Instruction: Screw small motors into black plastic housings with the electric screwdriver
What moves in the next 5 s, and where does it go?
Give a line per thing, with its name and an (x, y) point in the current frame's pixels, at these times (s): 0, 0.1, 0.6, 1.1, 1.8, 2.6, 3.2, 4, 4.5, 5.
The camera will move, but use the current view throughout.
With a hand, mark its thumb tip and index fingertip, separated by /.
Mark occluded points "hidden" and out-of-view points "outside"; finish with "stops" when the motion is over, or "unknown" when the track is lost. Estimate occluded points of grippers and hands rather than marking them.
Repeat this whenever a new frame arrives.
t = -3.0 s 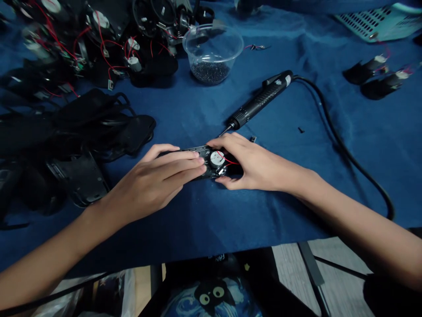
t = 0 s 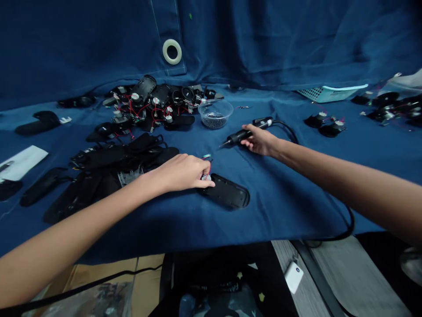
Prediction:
black plastic housing with small wired motor: (224, 190) (221, 185) (223, 174) (223, 174) (223, 174) (223, 174) (223, 174) (223, 174) (222, 173) (226, 174)
black corded electric screwdriver: hidden (261, 125) (270, 127) (270, 126) (274, 127) (276, 126) (277, 126) (269, 132) (309, 99) (294, 99)
tiny black screw: hidden hidden hidden hidden hidden (234, 141) (229, 143) (230, 142) (234, 129) (225, 136)
left hand: (213, 184)/(204, 178) (213, 183)/(200, 177) (214, 113)/(206, 116) (213, 121)/(213, 124) (222, 109)/(220, 109) (231, 144)/(231, 148) (227, 146)/(224, 149) (226, 145)/(226, 146) (214, 190)/(214, 167) (216, 191)/(217, 167)

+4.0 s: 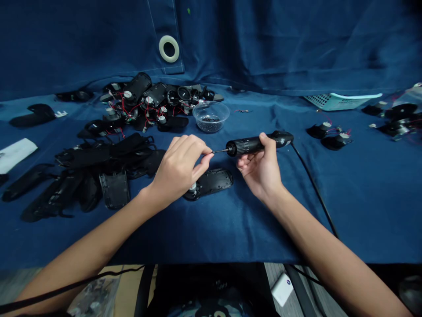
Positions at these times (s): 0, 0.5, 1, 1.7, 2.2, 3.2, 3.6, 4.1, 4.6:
black corded electric screwdriver: (259, 144) (303, 112) (284, 111) (232, 112) (225, 117) (256, 127) (261, 128) (271, 143) (294, 140)
tiny black screw: (213, 152) (221, 137) (212, 144) hidden hidden hidden (205, 180) (195, 182) (197, 182)
left hand: (208, 156)/(208, 156) (196, 200)/(199, 175) (200, 201)/(202, 175) (203, 200)/(202, 175) (202, 200)/(201, 176) (202, 188)/(201, 180) (202, 183)/(203, 187) (190, 184)/(192, 191) (191, 186)/(199, 178)
right hand: (263, 132)/(251, 147) (307, 101)/(292, 114) (290, 99)/(275, 114) (213, 119)/(219, 125) (203, 130)/(211, 132) (341, 48)/(254, 118) unknown

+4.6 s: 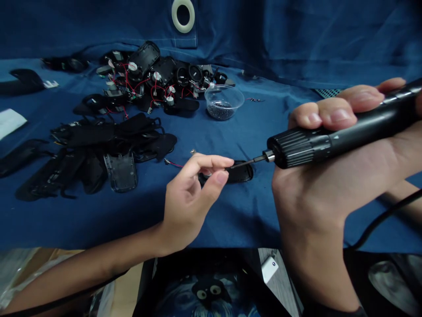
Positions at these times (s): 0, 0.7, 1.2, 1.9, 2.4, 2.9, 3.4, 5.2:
black plastic housing with small wired motor: (232, 174) (232, 174) (232, 174) (225, 173) (224, 173) stops
black corded electric screwdriver: (359, 125) (361, 133) (356, 140) (328, 108) (296, 98) (273, 91) (252, 86) (243, 88)
left hand: (224, 171)/(230, 163) (223, 170)/(231, 169) (227, 176)/(225, 181) (216, 186)/(217, 161) (213, 185)/(215, 162) stops
right hand: outside/(407, 90) outside/(403, 105) (402, 113)/(375, 115) (307, 103)/(302, 116) (249, 120)/(256, 123) (226, 127)/(238, 121) (216, 122)/(236, 104) (202, 130)/(216, 101)

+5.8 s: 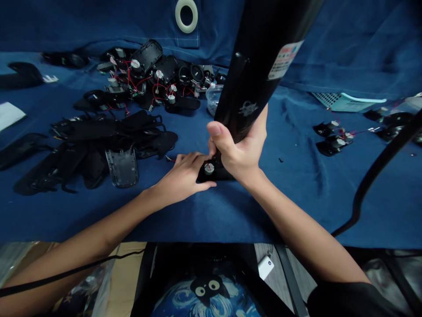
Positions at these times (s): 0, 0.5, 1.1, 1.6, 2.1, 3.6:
right hand: (205, 128)/(218, 99) (203, 125)/(216, 100) (206, 124)/(223, 98) (208, 122)/(227, 95) (210, 124)/(225, 102) (210, 117)/(221, 113)

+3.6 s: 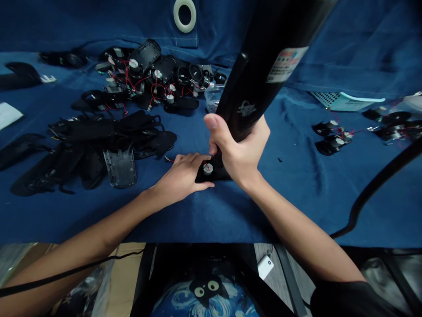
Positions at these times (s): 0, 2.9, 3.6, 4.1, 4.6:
right hand: (207, 117)/(219, 113) (199, 126)/(214, 108) (197, 122)/(213, 106) (195, 124)/(208, 117) (186, 134)/(198, 123)

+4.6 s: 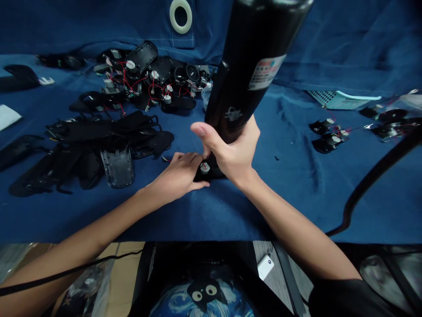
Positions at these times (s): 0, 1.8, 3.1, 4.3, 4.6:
black plastic housing with small wired motor: (217, 172) (222, 169) (215, 160) (214, 155) (215, 152)
black corded electric screwdriver: (236, 90) hidden (250, 134) stops
left hand: (208, 184)/(209, 154) (210, 183)/(208, 162) (198, 170)/(200, 138) (202, 158)/(192, 145) (204, 152)/(198, 141)

